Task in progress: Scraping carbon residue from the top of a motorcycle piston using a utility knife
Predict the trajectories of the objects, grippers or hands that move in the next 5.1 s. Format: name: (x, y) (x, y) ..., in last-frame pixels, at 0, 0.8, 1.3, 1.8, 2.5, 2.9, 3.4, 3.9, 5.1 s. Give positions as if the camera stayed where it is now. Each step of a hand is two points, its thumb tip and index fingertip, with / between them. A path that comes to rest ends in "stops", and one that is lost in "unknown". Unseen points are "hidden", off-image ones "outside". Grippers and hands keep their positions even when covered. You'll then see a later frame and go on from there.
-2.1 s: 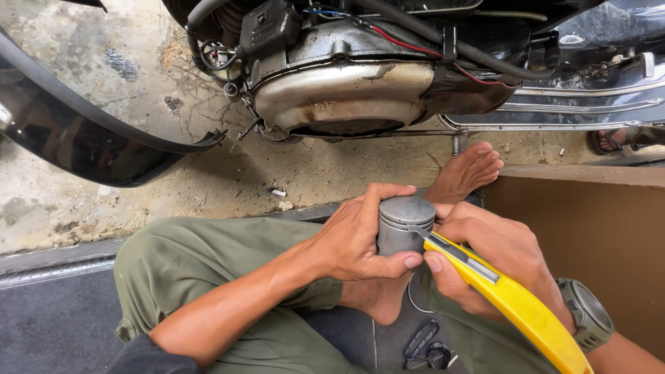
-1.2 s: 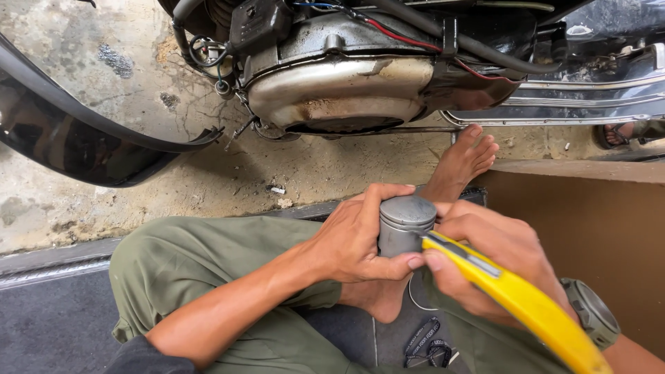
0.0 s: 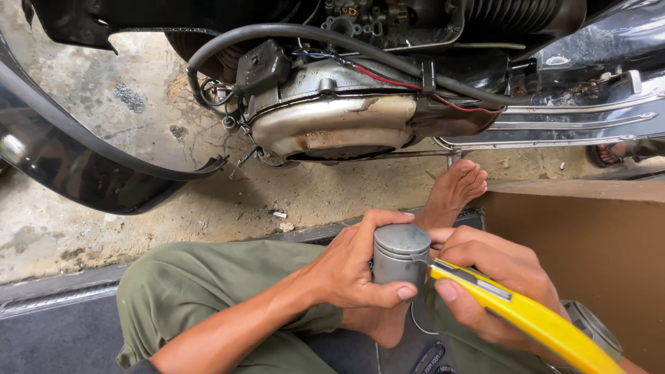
gray metal piston: (400, 258) (401, 248) (406, 250) (403, 251) (402, 251) (402, 250) (403, 253) (404, 252) (406, 245)
yellow utility knife: (525, 314) (514, 302) (519, 292) (511, 300) (509, 303) (516, 303) (514, 304) (521, 307) (517, 302)
left hand: (407, 294)/(402, 216) (413, 284)/(397, 209) (414, 288)/(403, 209) (415, 288)/(402, 211) (417, 288)/(402, 212) (415, 285)/(400, 209) (404, 275)/(406, 216) (405, 269)/(407, 217) (410, 271)/(407, 208)
right hand: (443, 288)/(441, 280) (436, 276)/(437, 263) (443, 263)/(443, 262) (435, 274)/(435, 267) (435, 274)/(438, 266) (438, 272)/(441, 265) (434, 275)/(438, 264) (440, 274)/(445, 262) (440, 271)/(445, 261)

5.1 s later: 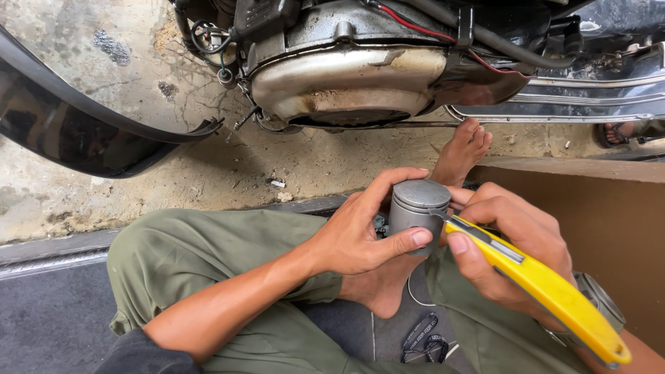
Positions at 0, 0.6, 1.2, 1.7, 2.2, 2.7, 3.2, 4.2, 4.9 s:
yellow utility knife: (536, 275) (552, 281) (562, 282) (567, 277) (564, 279) (572, 279) (554, 281) (558, 277) (562, 278)
left hand: (421, 241)/(420, 174) (418, 242)/(419, 174) (418, 246)/(423, 179) (417, 251)/(427, 182) (416, 254)/(430, 185) stops
right hand: (453, 241)/(459, 231) (462, 240)/(473, 233) (471, 243)/(483, 239) (474, 245)/(481, 242) (466, 249)/(470, 245) (480, 242)/(485, 240) (459, 249)/(468, 245) (467, 243)/(474, 241) (472, 247)/(479, 242)

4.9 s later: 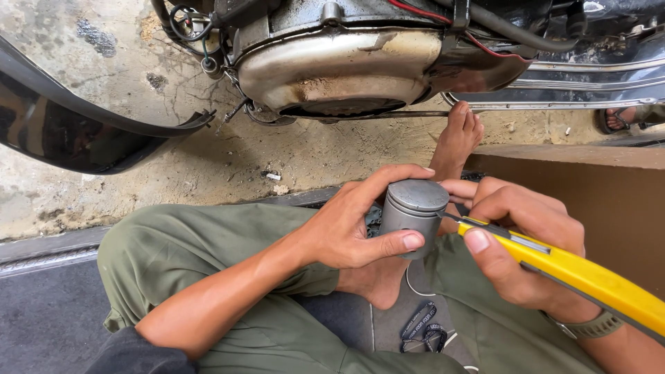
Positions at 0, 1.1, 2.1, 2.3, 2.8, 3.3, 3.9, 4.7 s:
yellow utility knife: (563, 267) (551, 261) (552, 264) (539, 266) (546, 261) (546, 261) (553, 264) (543, 267)
left hand: (414, 246)/(426, 176) (414, 237)/(418, 173) (417, 244)/(421, 172) (420, 242)/(419, 172) (421, 235)/(413, 169) stops
right hand: (469, 237)/(477, 232) (458, 234)/(463, 220) (460, 240)/(466, 236) (446, 240)/(454, 229) (453, 232)/(460, 230) (451, 232)/(460, 231) (457, 232)/(467, 224) (446, 239)/(457, 235)

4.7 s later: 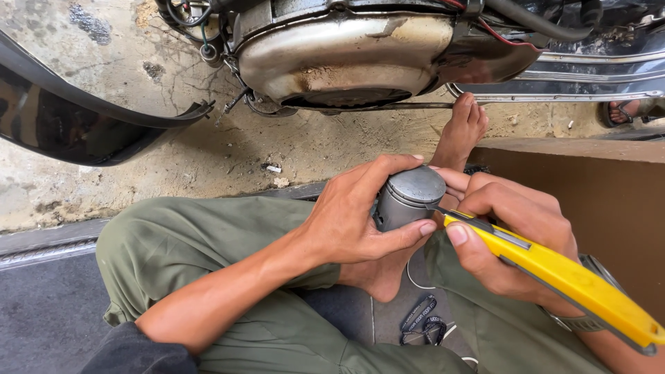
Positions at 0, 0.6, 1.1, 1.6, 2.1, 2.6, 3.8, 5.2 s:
yellow utility knife: (551, 265) (558, 261) (551, 261) (572, 253) (598, 251) (590, 245) (545, 253) (537, 246)
right hand: (451, 235)/(462, 231) (461, 229)/(470, 220) (451, 232)/(459, 225) (483, 229)/(480, 222) (501, 228)/(491, 231) (491, 219)/(488, 215) (456, 226)/(457, 216) (449, 214)/(459, 205)

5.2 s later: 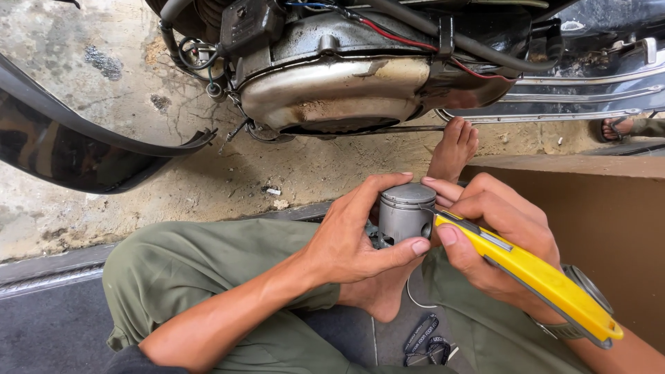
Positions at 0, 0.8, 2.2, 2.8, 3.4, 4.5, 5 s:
yellow utility knife: (523, 265) (501, 284) (562, 276) (542, 275) (532, 278) (557, 266) (577, 267)
left hand: (417, 247)/(406, 178) (418, 252)/(406, 179) (410, 253)/(411, 186) (406, 252)/(415, 186) (406, 251)/(415, 186) (409, 250)/(414, 183) (408, 256)/(418, 189)
right hand: (440, 235)/(449, 226) (431, 238)/(442, 232) (475, 238)/(473, 239) (454, 246)/(458, 243) (446, 252)/(452, 248) (470, 241)/(465, 240) (486, 239)/(477, 237)

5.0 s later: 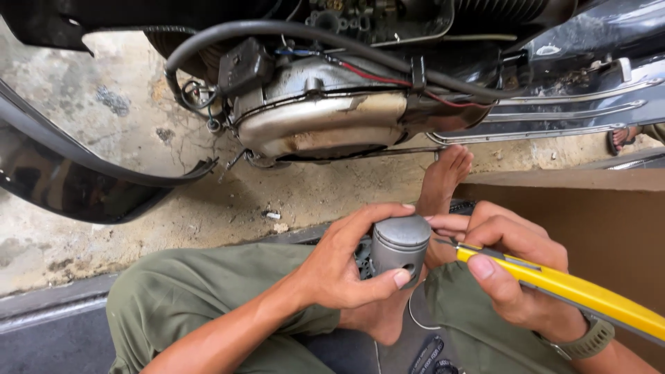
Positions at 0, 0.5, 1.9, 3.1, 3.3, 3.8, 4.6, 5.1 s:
gray metal piston: (399, 249) (393, 240) (386, 241) (393, 242) (394, 244) (390, 244) (379, 242) (379, 246)
yellow utility knife: (561, 285) (559, 278) (506, 283) (520, 285) (517, 285) (491, 302) (456, 312) (462, 312)
left hand: (400, 278)/(406, 212) (383, 262)/(400, 202) (395, 266)/(394, 198) (388, 254)/(404, 203) (387, 255)/(404, 205) (382, 255)/(398, 206) (387, 258)/(379, 206) (386, 257)/(379, 210)
right hand: (473, 259)/(465, 257) (485, 240)/(471, 215) (442, 256)/(443, 236) (444, 266)/(455, 237) (441, 264)/(458, 243) (423, 264)/(451, 259) (393, 271)/(419, 258) (399, 263)/(429, 267)

